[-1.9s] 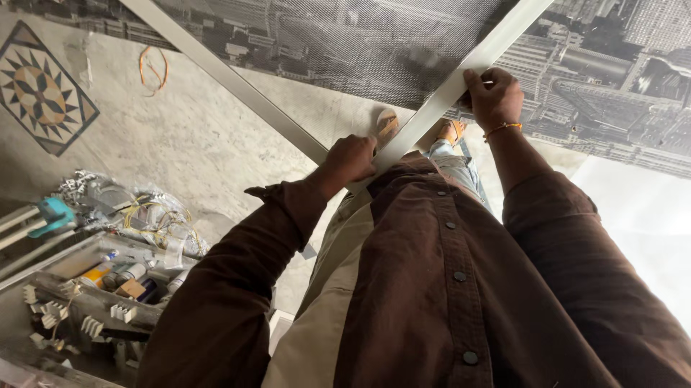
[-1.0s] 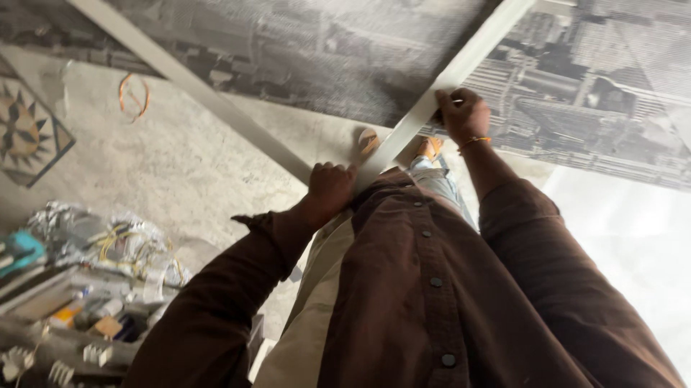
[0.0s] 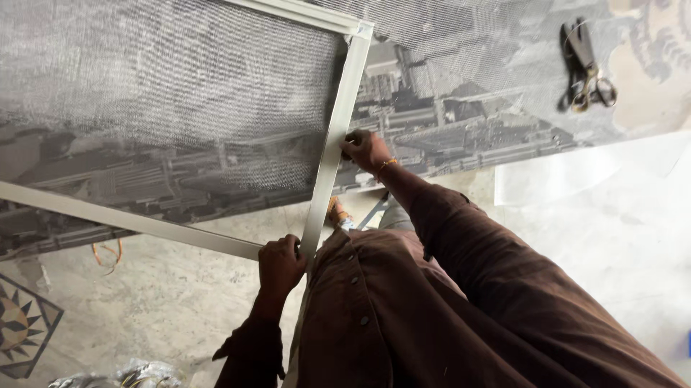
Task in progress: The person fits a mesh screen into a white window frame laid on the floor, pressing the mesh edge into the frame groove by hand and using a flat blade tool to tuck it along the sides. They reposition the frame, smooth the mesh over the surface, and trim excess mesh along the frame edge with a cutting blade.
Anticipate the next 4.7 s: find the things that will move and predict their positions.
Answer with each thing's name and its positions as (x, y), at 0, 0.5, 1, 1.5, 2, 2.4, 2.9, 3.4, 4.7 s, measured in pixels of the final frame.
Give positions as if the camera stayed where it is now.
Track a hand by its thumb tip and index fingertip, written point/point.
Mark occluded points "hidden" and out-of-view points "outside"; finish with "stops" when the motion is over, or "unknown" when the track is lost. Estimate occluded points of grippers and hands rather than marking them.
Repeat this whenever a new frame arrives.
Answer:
white window frame with mesh screen: (162, 113) (187, 112) (184, 103) (176, 102) (164, 91) (162, 91) (191, 89) stops
large scissors with brass handles: (586, 73) (581, 67) (496, 102) (489, 106) (510, 103) (525, 106) (480, 47) stops
L-shaped steel try square with flat blade: hidden hidden (637, 30) (637, 30) (637, 30) (637, 30) (637, 30) (637, 30) (431, 81)
left hand: (304, 249)/(296, 245) (318, 233)/(300, 221) (345, 218)/(322, 205) (346, 221)/(322, 210) (354, 195)/(334, 179) (347, 176)/(330, 165) (401, 150)/(388, 128) (389, 165)/(375, 147) (450, 112)/(420, 78)
right hand: (336, 142)/(340, 142) (560, 93)/(602, 62) (504, 110)/(505, 102) (514, 71)/(540, 32) (554, 69)/(550, 73) (574, 73)/(570, 81) outside (594, 245)/(584, 218) (441, 107)/(437, 84)

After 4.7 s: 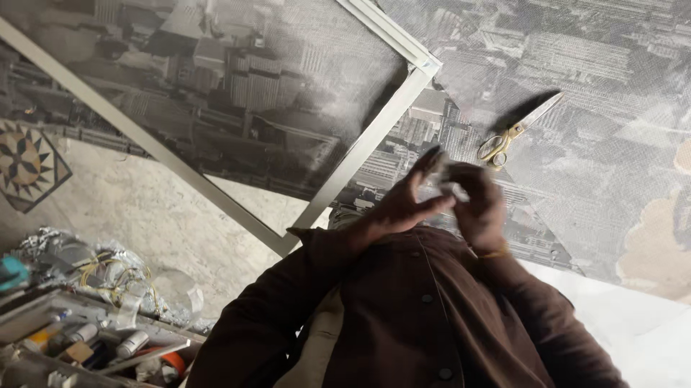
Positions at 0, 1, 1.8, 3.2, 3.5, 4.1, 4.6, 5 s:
L-shaped steel try square with flat blade: (441, 172) (355, 51) (365, 68) (357, 48) (356, 43) (355, 74) (354, 56) (360, 66)
left hand: (448, 202)/(441, 153) (353, 67)/(356, 77) (369, 88)/(365, 107) (352, 71)/(347, 85) (350, 68)/(349, 81) (355, 98)/(362, 109) (346, 85)/(338, 99) (359, 95)/(349, 113)
right hand: (444, 192)/(450, 171) (420, 68)/(432, 55) (421, 75)/(432, 60) stops

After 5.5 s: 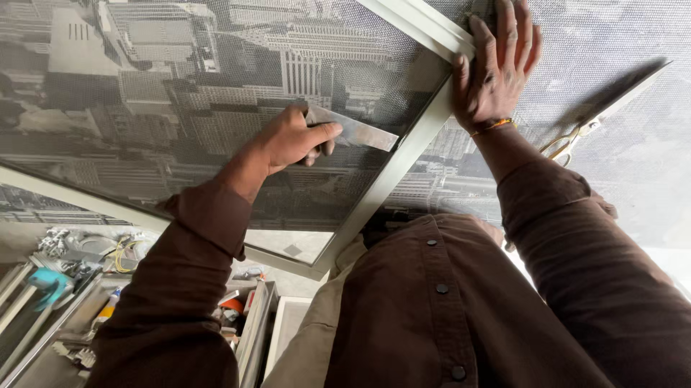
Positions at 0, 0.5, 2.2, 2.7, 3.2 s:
L-shaped steel try square with flat blade: (349, 128) (360, 146) (328, 155) (335, 155) (338, 190)
left hand: (338, 128)/(339, 138) (359, 157)/(354, 166) (313, 152)/(316, 159) (321, 147)/(321, 156) (334, 196)/(332, 211)

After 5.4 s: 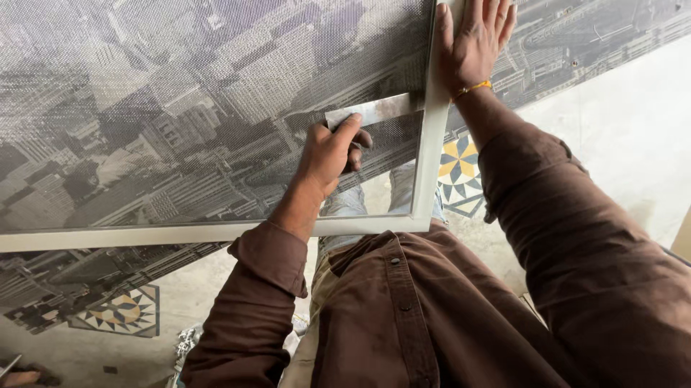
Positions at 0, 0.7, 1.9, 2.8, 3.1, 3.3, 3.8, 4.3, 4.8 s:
L-shaped steel try square with flat blade: (367, 112) (397, 130) (373, 91) (356, 165) (357, 173) (358, 170) (364, 157) stops
left hand: (356, 117)/(365, 128) (407, 138)/(405, 139) (369, 97)/(375, 119) (336, 180)/(340, 189) (342, 184)/(345, 196) (342, 181)/(345, 195) (353, 163)/(357, 175) (355, 161)/(357, 173) (350, 160)/(359, 169)
right hand: (440, 2)/outside (440, 10)/outside (445, 11)/outside outside outside (654, 148)/(667, 86) (421, 78)/(456, 44) (426, 80)/(459, 46) (416, 88)/(460, 49)

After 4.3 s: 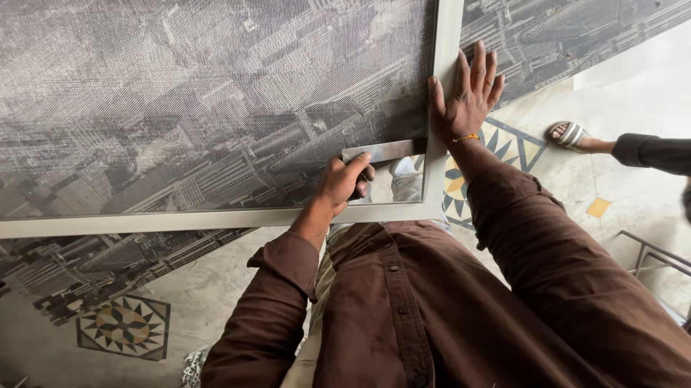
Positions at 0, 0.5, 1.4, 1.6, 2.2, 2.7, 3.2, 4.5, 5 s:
L-shaped steel try square with flat blade: (379, 152) (376, 152) (394, 163) (409, 171) (399, 141) (387, 120) (388, 147) (379, 177) (380, 179)
left hand: (368, 155)/(370, 167) (363, 155)/(372, 164) (402, 169)/(405, 166) (413, 179)/(413, 172) (405, 149)/(407, 152) (380, 125)/(385, 143) (387, 154)/(393, 170) (366, 181)/(368, 189) (368, 182)/(370, 190)

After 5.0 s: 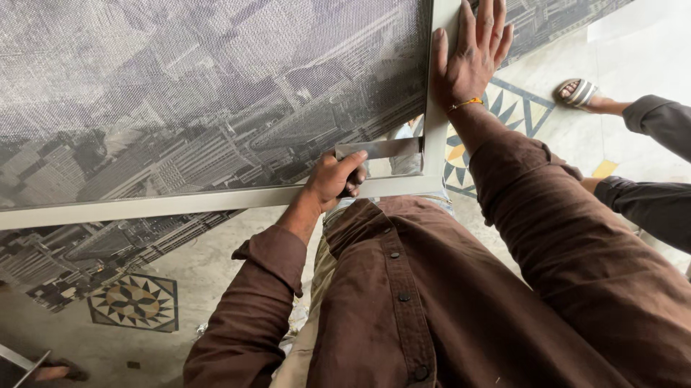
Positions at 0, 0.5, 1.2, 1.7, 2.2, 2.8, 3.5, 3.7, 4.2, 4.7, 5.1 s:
white window frame with mesh screen: (205, 92) (205, 92) (205, 92) (205, 92) (205, 92) (205, 92) (205, 92) (205, 92) (362, 111) (360, 79) (351, 78)
L-shaped steel try square with flat blade: (375, 150) (384, 156) (379, 135) (378, 166) (385, 179) (387, 169) (378, 148) (404, 147) (418, 105) (412, 111) (420, 136)
left hand: (362, 154)/(364, 163) (383, 159)/(387, 170) (374, 144)/(374, 152) (367, 169)/(371, 180) (385, 186)/(388, 188) (383, 172)/(385, 183) (422, 183)/(386, 159) (466, 170)/(416, 149) (371, 173)/(347, 171) (378, 146)/(352, 164) (377, 150)/(357, 159)
right hand: (440, 33)/(465, 1) (439, 32)/outside (439, 37)/(463, 2) (439, 35)/(463, 4) (438, 35)/(464, 6) (437, 33)/(463, 3) (442, 188)/(405, 134) (438, 151)/(409, 127) (432, 86)/(427, 87) (409, 93)/(413, 87) (425, 128)/(427, 120)

